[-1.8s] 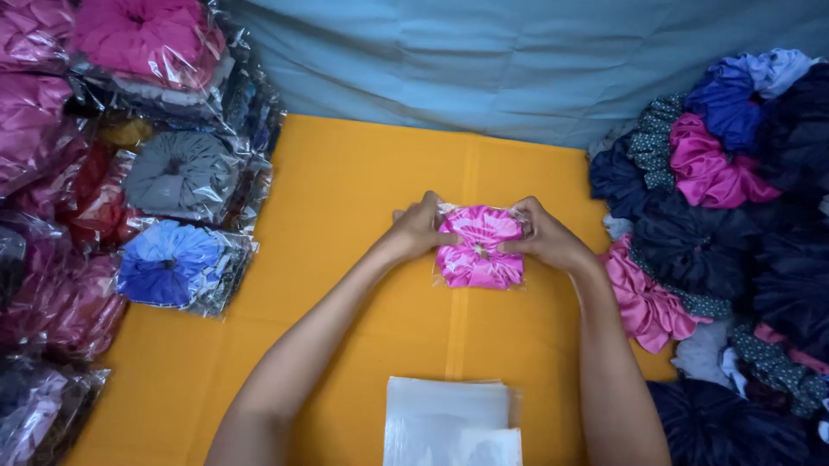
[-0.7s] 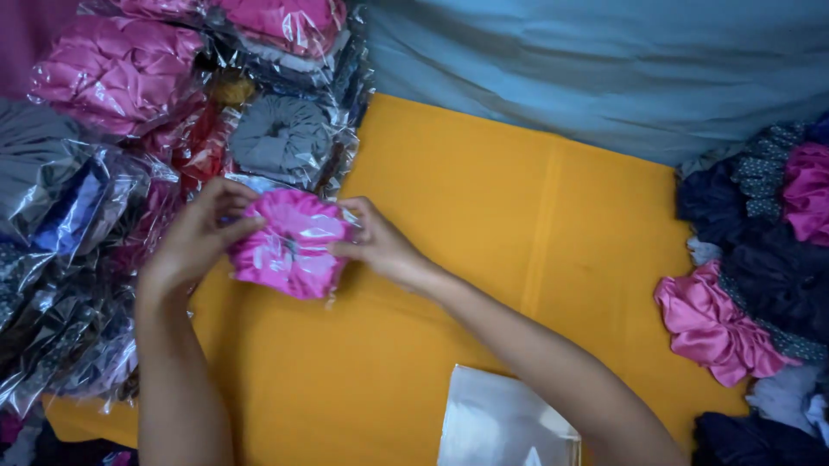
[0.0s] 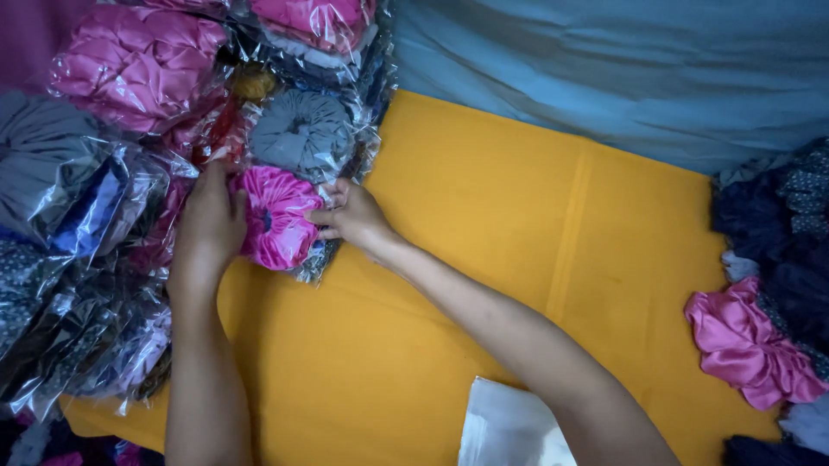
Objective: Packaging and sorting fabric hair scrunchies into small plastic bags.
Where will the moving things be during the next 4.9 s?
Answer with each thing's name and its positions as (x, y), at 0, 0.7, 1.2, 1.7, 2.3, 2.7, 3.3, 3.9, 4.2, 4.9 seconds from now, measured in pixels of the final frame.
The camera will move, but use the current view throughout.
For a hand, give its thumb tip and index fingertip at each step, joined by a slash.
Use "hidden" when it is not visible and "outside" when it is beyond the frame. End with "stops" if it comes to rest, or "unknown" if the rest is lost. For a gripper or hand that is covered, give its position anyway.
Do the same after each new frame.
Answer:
navy blue satin scrunchie: (775, 454) (775, 454) (775, 454) (775, 454) (775, 454) (775, 454) outside (747, 369) (632, 274) (589, 261)
left hand: (241, 196)/(239, 178) (317, 257)/(282, 199) (323, 258)/(288, 198) (323, 249)/(284, 203) (586, 302)/(586, 261) outside/(807, 445) outside (779, 371)/(781, 359) (663, 288)/(660, 277) (635, 273)/(642, 260)
right hand: (307, 216)/(320, 189) (334, 195)/(333, 192) (338, 198)/(332, 196) (348, 205)/(349, 191) (641, 295)/(632, 263) outside outside outside (714, 325)/(745, 304) (646, 285)/(666, 278)

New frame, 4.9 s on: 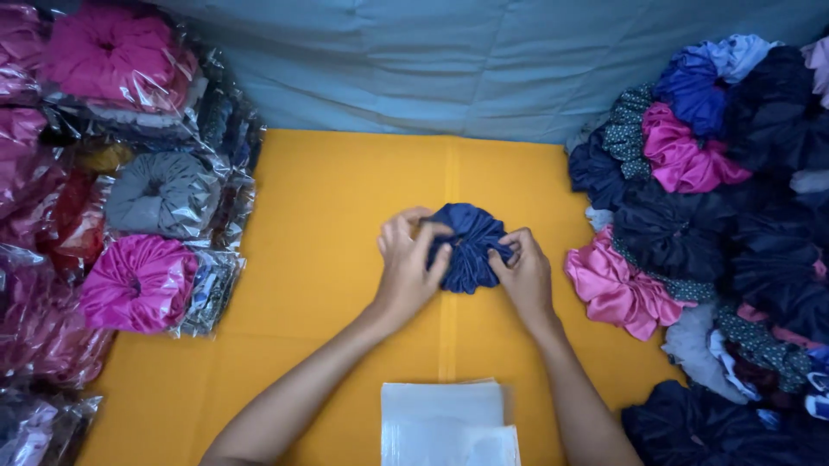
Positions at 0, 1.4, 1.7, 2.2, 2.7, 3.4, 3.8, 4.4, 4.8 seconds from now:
left hand: (449, 248)/(450, 236) (443, 269)/(451, 258) (448, 285)/(457, 251) (444, 268)/(440, 252) (429, 261)/(441, 245) (444, 270)/(446, 246) (438, 273)/(440, 259) stops
right hand: (491, 256)/(504, 245) (479, 268)/(464, 246) (480, 254)/(464, 245) (474, 265)/(465, 253) (469, 273)/(465, 249) (458, 281)/(456, 263) (483, 266)/(482, 269) (479, 260)/(480, 266) (471, 270)/(476, 265)

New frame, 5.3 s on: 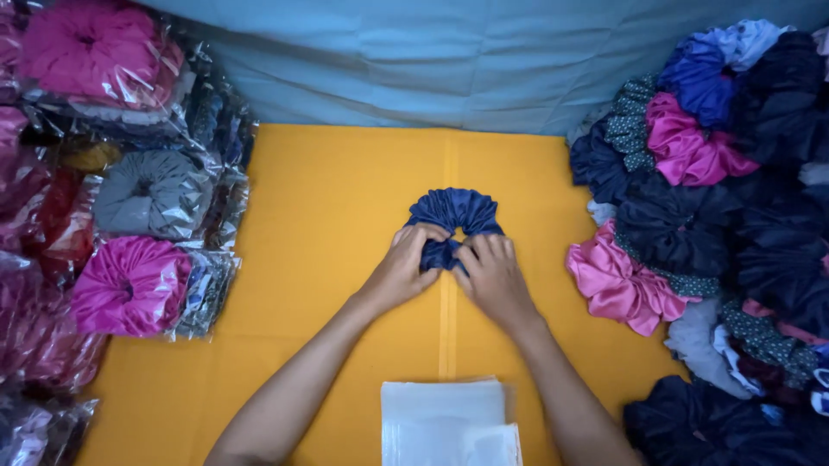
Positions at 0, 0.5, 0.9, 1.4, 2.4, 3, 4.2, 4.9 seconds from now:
left hand: (438, 269)/(443, 242) (438, 273)/(443, 256) (437, 272)/(439, 261) (437, 269)/(441, 257) (443, 261)/(452, 243) (444, 263)/(444, 255) stops
right hand: (455, 265)/(463, 257) (449, 277)/(448, 253) (476, 264)/(479, 260) (480, 254)/(479, 258) (447, 276)/(452, 255) (447, 267)/(451, 251) (460, 271)/(470, 253) (464, 262)/(459, 250)

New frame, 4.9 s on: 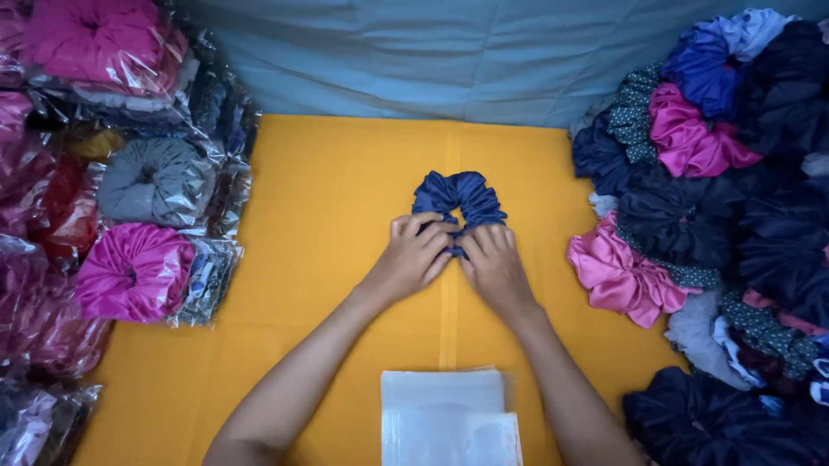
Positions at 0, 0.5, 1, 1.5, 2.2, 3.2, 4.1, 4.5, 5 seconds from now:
left hand: (451, 253)/(448, 250) (439, 253)/(439, 245) (435, 247)/(432, 242) (437, 246)/(433, 241) (439, 247)/(445, 238) (445, 248)/(443, 245) stops
right hand: (464, 256)/(459, 245) (461, 257)/(462, 250) (472, 258)/(480, 251) (482, 252)/(465, 245) (489, 255)/(487, 249) (467, 259)/(454, 250) (493, 247)/(494, 240) (465, 251)/(456, 239) (454, 267)/(460, 255)

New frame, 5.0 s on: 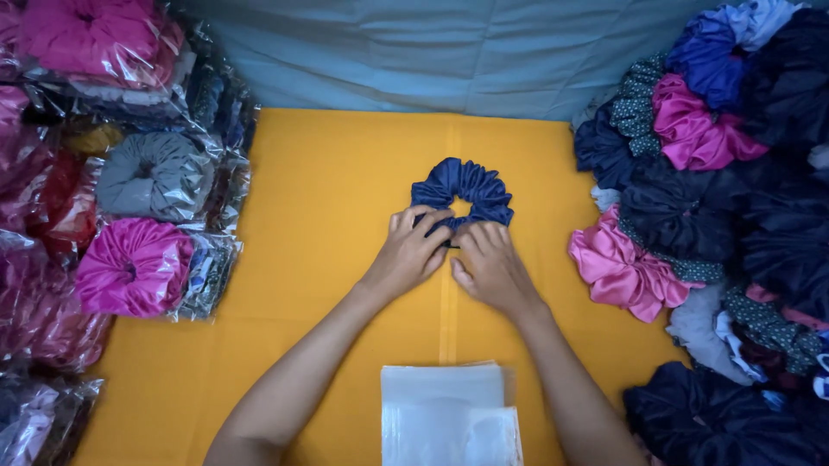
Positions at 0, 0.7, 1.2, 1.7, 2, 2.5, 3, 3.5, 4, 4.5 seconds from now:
right hand: (456, 260)/(462, 249) (463, 251)/(462, 245) (466, 258)/(463, 239) (485, 249)/(476, 240) (465, 251)/(462, 245) (471, 247)/(462, 239) (462, 251)/(467, 244) (481, 239)/(483, 241) (488, 245)/(473, 238) (473, 257)/(473, 247)

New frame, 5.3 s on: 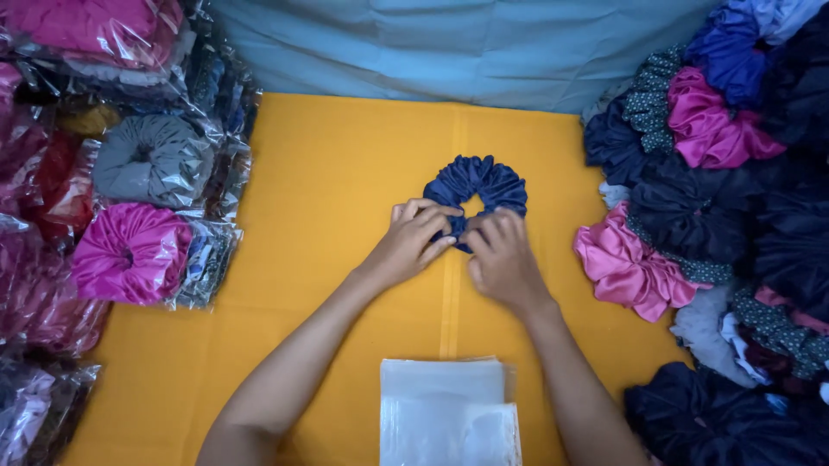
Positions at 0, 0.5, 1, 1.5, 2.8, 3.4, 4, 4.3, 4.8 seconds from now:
navy blue satin scrunchie: (474, 202) (475, 196) (475, 196) (477, 196) (470, 193) (471, 194) (476, 209) (485, 224) (492, 223)
left hand: (454, 241)/(445, 238) (450, 239)/(452, 236) (444, 240)/(450, 220) (444, 240)/(448, 241) (455, 236)/(447, 236) (457, 242)/(452, 237) (446, 227)/(440, 209) (454, 236)/(451, 205) (449, 258)/(452, 248)
right hand: (476, 252)/(467, 239) (467, 240)/(472, 232) (471, 241)/(475, 230) (489, 230)/(491, 234) (494, 236)/(484, 233) (491, 245)/(481, 232) (467, 235)/(474, 242) (468, 238)/(453, 210) (462, 250)/(465, 200)

